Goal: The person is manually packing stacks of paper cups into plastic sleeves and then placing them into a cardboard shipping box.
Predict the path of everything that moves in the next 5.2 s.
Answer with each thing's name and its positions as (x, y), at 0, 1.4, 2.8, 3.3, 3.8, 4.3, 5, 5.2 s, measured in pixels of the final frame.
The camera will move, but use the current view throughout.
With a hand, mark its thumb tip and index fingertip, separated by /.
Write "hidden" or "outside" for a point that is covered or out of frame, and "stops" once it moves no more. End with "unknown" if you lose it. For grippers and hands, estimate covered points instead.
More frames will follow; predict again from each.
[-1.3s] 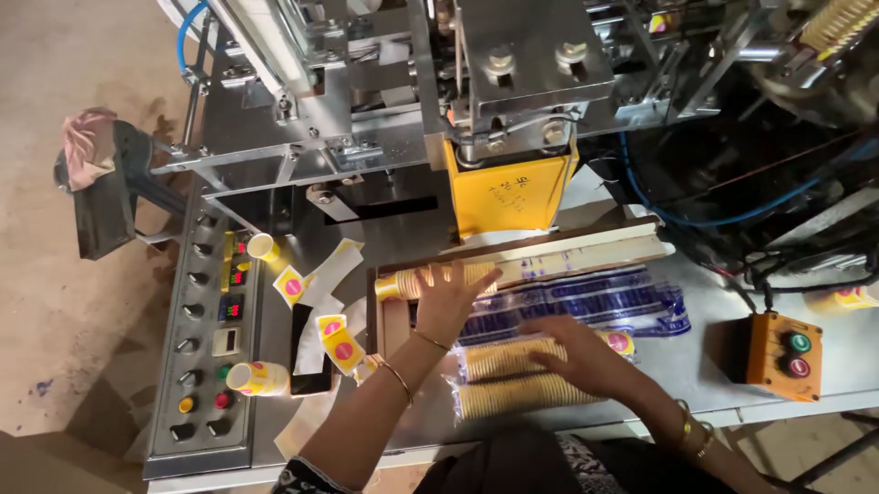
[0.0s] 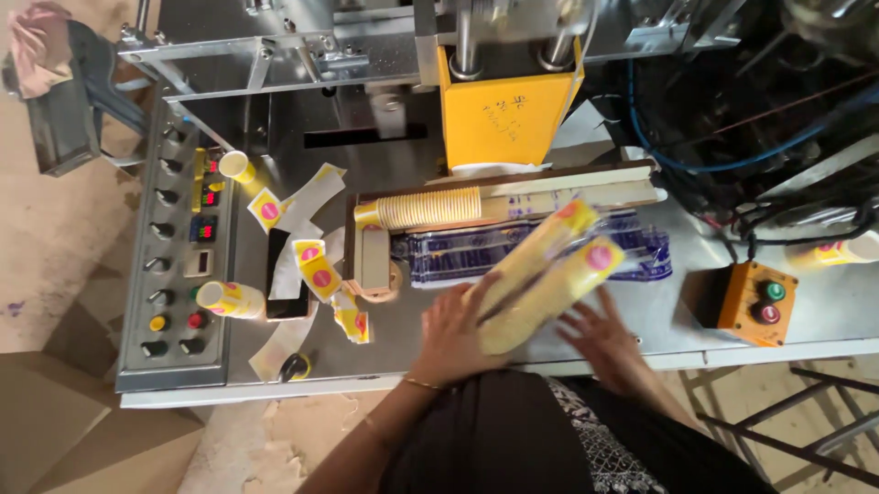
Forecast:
sleeved stack of yellow paper cups: (529, 261) (514, 304) stops
sleeved stack of yellow paper cups: (549, 295) (524, 331) (553, 320) stops
clear plastic sleeve with blue print: hidden hidden (533, 246) (547, 226) (568, 249) (545, 281) (455, 255) (341, 260)
left hand: (506, 361)/(493, 276) (343, 318)/(336, 296) (460, 259)/(461, 242) (492, 270)/(487, 219) (543, 257)/(541, 245) (519, 280)/(530, 248) (347, 247)/(374, 207) (288, 242)/(295, 196)
right hand: (577, 322)/(589, 281) (581, 319)/(633, 298) (604, 251)/(610, 246) (599, 228)/(605, 228) (564, 280)/(566, 244) (572, 273)/(564, 260) (479, 287)/(465, 251) (469, 292)/(458, 259)

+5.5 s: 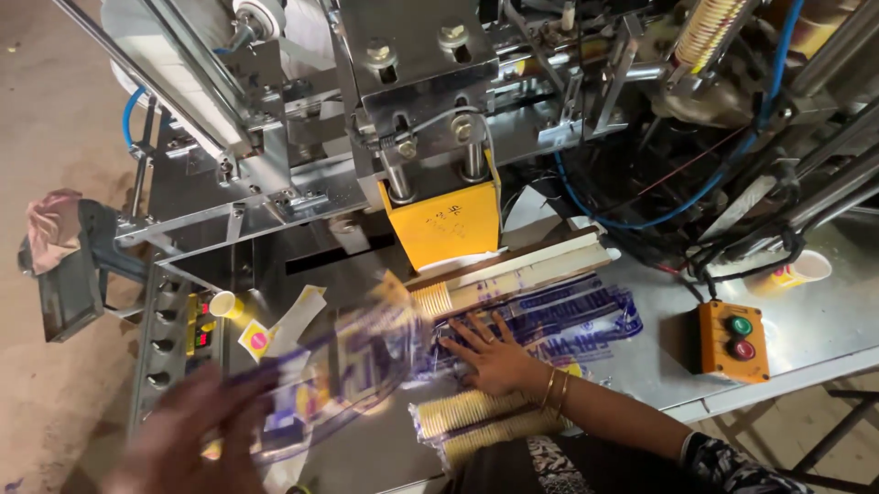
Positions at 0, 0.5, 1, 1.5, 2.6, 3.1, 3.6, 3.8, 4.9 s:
clear plastic sleeve with blue print: (336, 377) (453, 397) (492, 388) (548, 369) (502, 316) (520, 322) (529, 340) (538, 354) (535, 329)
left hand: (276, 384)/(244, 354) (356, 451)/(368, 412) (400, 364)/(406, 360) (452, 367)/(447, 368) (530, 372)/(530, 360) (541, 367)/(544, 341) (523, 373)/(534, 350) (537, 371)/(536, 354) (524, 353)/(535, 326)
right hand: (464, 380)/(444, 339) (465, 347)/(457, 334) (561, 379)/(561, 381) (632, 326)/(632, 321) (541, 369)/(544, 358) (554, 376)/(558, 361) (550, 371)/(554, 353) (554, 365)/(554, 351) (554, 361)/(564, 307)

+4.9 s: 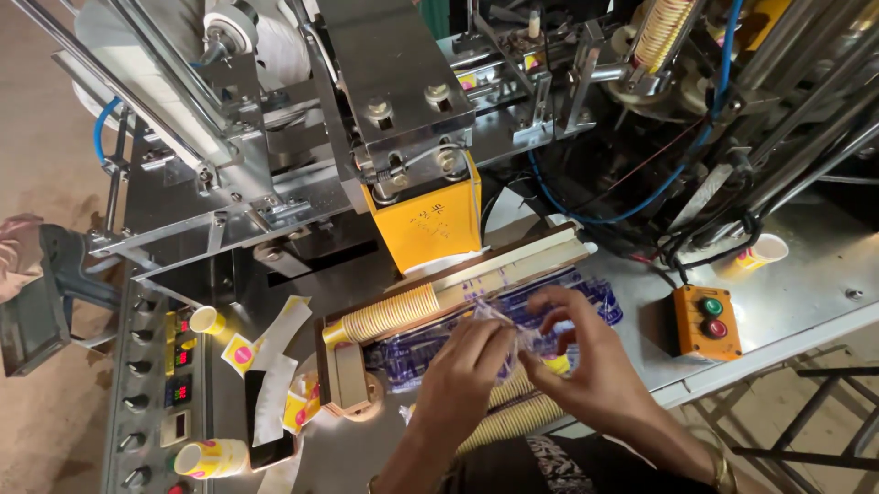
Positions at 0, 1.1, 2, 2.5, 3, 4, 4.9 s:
clear plastic sleeve with blue print: (505, 329) (474, 338) (417, 353) (463, 343) (534, 335) (599, 308) (559, 286)
short stack of yellow paper cups: (662, 34) (662, 34) (662, 34) (662, 34) (662, 34) outside outside
left hand: (496, 355)/(506, 327) (467, 369)/(467, 326) (463, 364)/(450, 369) (430, 326)/(424, 325) (552, 419)/(553, 375) outside (661, 1)/outside
right hand: (525, 360)/(533, 307) (497, 368)/(493, 347) (484, 372)/(481, 370) (524, 389)/(517, 396) (618, 301)/(609, 301) (605, 340)/(597, 344) (611, 313)/(602, 316)

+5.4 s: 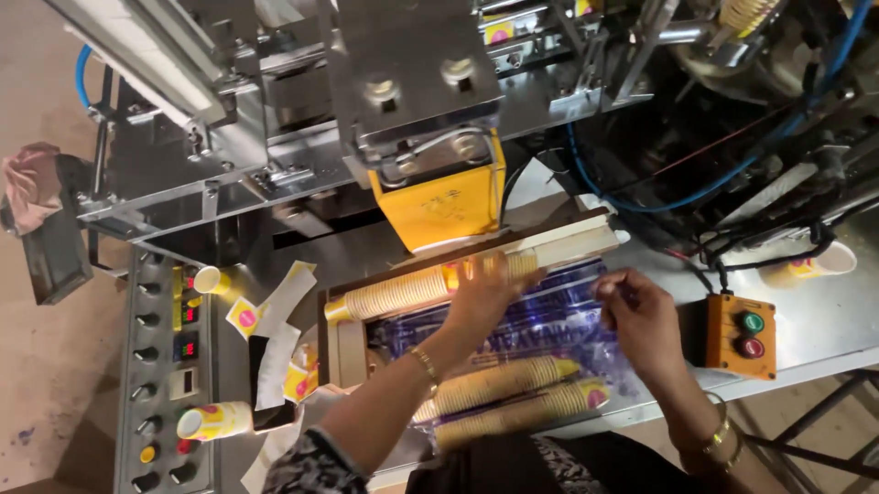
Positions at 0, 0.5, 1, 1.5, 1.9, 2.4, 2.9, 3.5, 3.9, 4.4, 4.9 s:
clear plastic sleeve with blue print: (536, 340) (489, 317) (489, 317) (489, 317) (489, 317) (489, 317) (489, 317) (489, 317) (489, 317) (531, 299) (524, 331)
long stack of yellow paper cups: (389, 295) (399, 289) (388, 295) (383, 292) (394, 283) (392, 281) (392, 281) (400, 283) (389, 288) (391, 282) (398, 278)
short stack of yellow paper cups: (494, 269) (474, 267) (480, 263) (545, 271) (535, 284) (536, 285) (516, 284) (499, 279) stops
single yellow paper cup: hidden hidden hidden hidden hidden hidden (566, 258) (486, 261) hidden hidden hidden
left hand: (494, 290)/(546, 266) (413, 315)/(402, 272) (471, 284)/(459, 252) (468, 288)/(452, 247) (437, 305)/(424, 273) (537, 306)/(548, 264) (526, 309)/(524, 267) (436, 315)/(427, 301) (457, 278)/(472, 258) (453, 300)/(452, 278) (552, 347)/(516, 311)
right hand: (607, 287)/(599, 291) (494, 278)/(487, 242) (476, 281)/(470, 246) (541, 283)/(553, 249) (540, 287)/(559, 248) (557, 287)/(560, 286) (584, 263)/(584, 262) (485, 259)/(493, 263) (513, 262)/(507, 256) (585, 288)/(575, 277) (542, 292)/(561, 297)

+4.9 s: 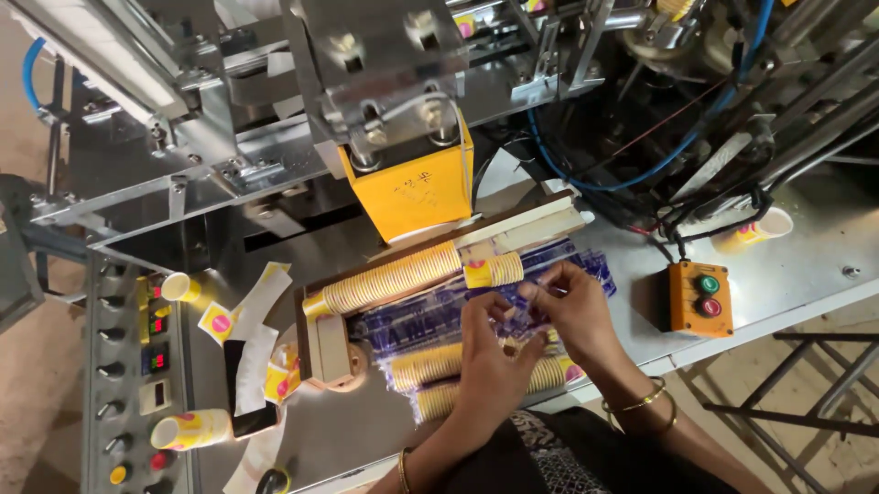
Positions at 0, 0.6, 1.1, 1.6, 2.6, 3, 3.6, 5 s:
sleeved stack of yellow paper cups: (529, 380) (529, 380) (529, 380) (529, 380) (529, 380) (494, 378) (533, 437) (533, 437)
clear plastic sleeve with blue print: (519, 316) (513, 343) (663, 355) (664, 398) (638, 426) (574, 392) (491, 327) (556, 367)
long stack of yellow paper cups: (383, 281) (383, 281) (383, 281) (383, 281) (383, 281) (383, 281) (400, 276) (506, 471)
short stack of yellow paper cups: (493, 270) (493, 270) (491, 273) (557, 269) (655, 296) stops
left hand: (541, 336)/(503, 303) (508, 359)/(497, 324) (481, 291)/(496, 270) (545, 289)/(563, 252) (482, 357)/(471, 318) (467, 413)/(454, 338) (337, 318)/(327, 282) (493, 353)/(492, 292)
right hand: (526, 284)/(544, 288) (529, 325)/(528, 329) (666, 337)/(670, 339) (678, 422)/(676, 425) (609, 407)/(601, 403) (560, 385)/(558, 384) (459, 283)/(463, 279) (547, 281)/(557, 271)

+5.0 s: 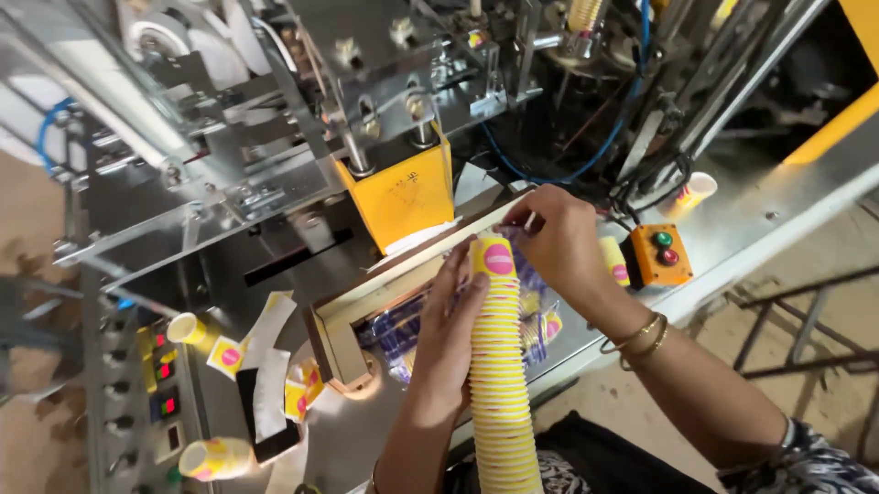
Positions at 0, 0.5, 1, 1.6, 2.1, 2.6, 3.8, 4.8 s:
clear plastic sleeve with blue print: (519, 268) (509, 323) (577, 345) outside (611, 452) (632, 447) (611, 428) (575, 406)
long stack of yellow paper cups: (500, 370) (607, 445) (661, 488) outside (626, 475) (647, 469) hidden hidden
left hand: (472, 278)/(464, 242) (570, 352)/(527, 300) (576, 458)/(578, 472) (565, 489)/(550, 480) (598, 451)/(593, 442) (612, 437)/(612, 423) (613, 431)/(613, 435) (564, 398)/(565, 397)
right hand: (508, 229)/(513, 217) (599, 317)/(586, 299) (693, 431)/(700, 431) (620, 492)/(616, 483) (630, 426)/(620, 418) (634, 417)/(619, 406) (624, 427)/(612, 411) (586, 396)/(583, 377)

